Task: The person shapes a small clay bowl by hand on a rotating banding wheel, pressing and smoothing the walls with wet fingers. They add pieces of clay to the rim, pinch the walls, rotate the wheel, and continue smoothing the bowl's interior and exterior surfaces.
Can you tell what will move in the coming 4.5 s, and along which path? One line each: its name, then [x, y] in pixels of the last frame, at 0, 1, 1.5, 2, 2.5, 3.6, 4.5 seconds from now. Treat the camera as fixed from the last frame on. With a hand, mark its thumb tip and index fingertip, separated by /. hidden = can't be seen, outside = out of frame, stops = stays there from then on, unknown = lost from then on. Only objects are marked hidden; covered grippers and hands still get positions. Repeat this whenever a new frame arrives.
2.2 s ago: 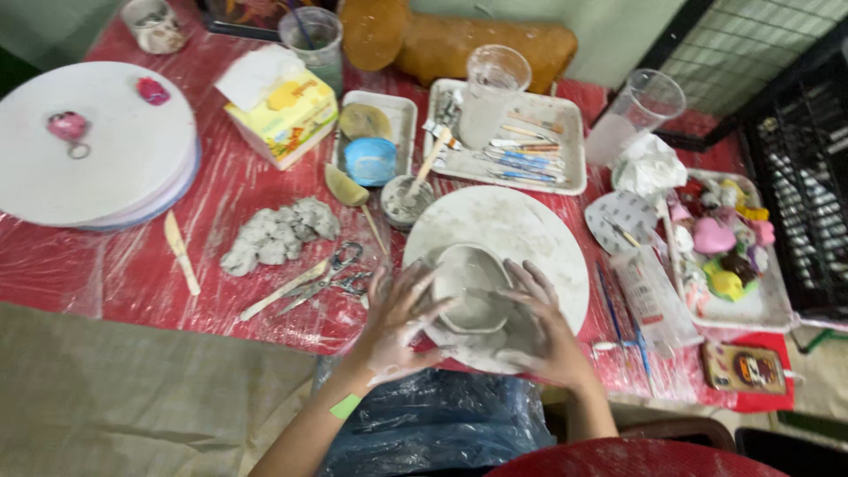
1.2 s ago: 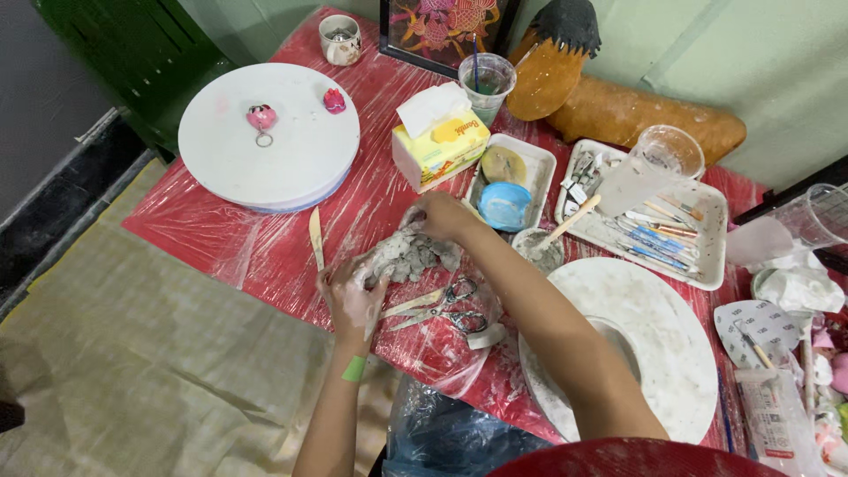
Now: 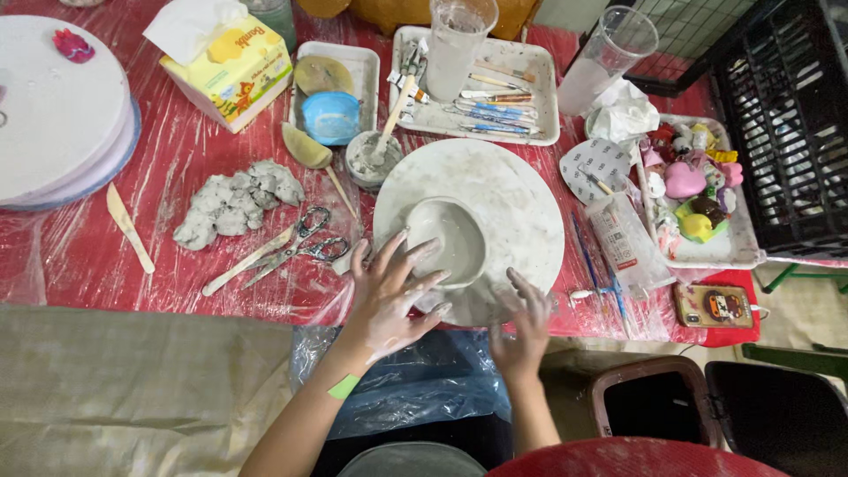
small gray clay bowl: [445, 244] [445, 240] [445, 238] [445, 239] [446, 239] [447, 238] [433, 210]
left hand: [445, 310]/[444, 277] [438, 301]/[441, 288] [443, 298]/[443, 284] [448, 294]/[444, 284] [452, 299]/[447, 285] [453, 298]/[457, 277] [387, 256]/[379, 197]
right hand: [493, 309]/[496, 292] [457, 322]/[455, 294] [467, 321]/[465, 302] [475, 316]/[474, 299] [475, 317]/[474, 299] [482, 310]/[491, 291] [464, 270]/[450, 237]

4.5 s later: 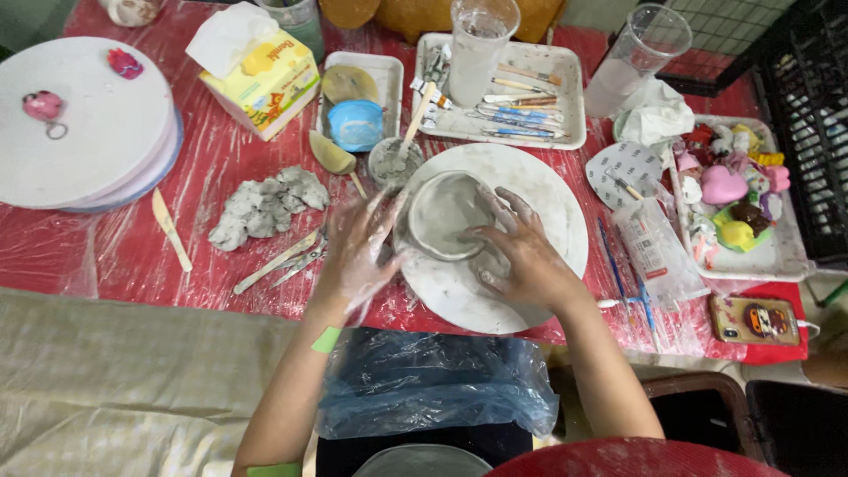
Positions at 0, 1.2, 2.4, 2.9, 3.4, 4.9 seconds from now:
small gray clay bowl: [450, 216] [458, 232] [466, 234] [461, 233] [467, 232] [467, 245]
left hand: [407, 260]/[399, 203] [435, 303]/[404, 250] [446, 306]/[414, 259] [444, 308]/[413, 259] [449, 305]/[422, 252] [461, 302]/[418, 207]
right hand: [482, 276]/[469, 243] [456, 280]/[461, 266] [477, 284]/[469, 250] [452, 272]/[454, 231] [508, 267]/[495, 242] [573, 241]/[579, 211]

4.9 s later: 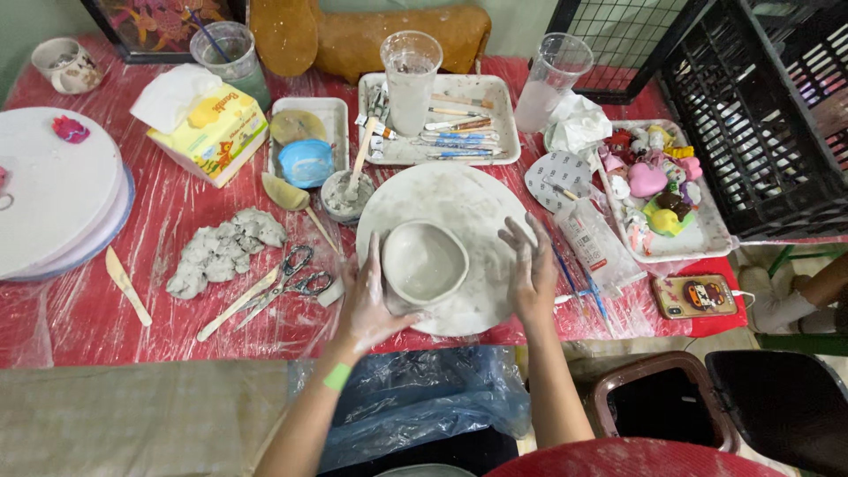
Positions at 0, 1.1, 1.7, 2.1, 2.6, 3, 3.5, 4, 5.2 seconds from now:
small gray clay bowl: [424, 262] [440, 272] [432, 267] stops
left hand: [427, 318]/[373, 232] [454, 320]/[384, 264] [454, 317]/[376, 248] [450, 322]/[363, 240] [402, 300]/[368, 220] [392, 285]/[377, 212] [395, 285]/[385, 212] [395, 284]/[388, 212] [446, 307]/[391, 212]
right hand: [520, 245]/[522, 217] [466, 365]/[502, 310] [472, 292]/[500, 247] [501, 328]/[510, 286] [500, 243]/[478, 216] [485, 241]/[464, 210] [474, 247]/[449, 203] [473, 253]/[444, 205] [498, 237]/[452, 204]

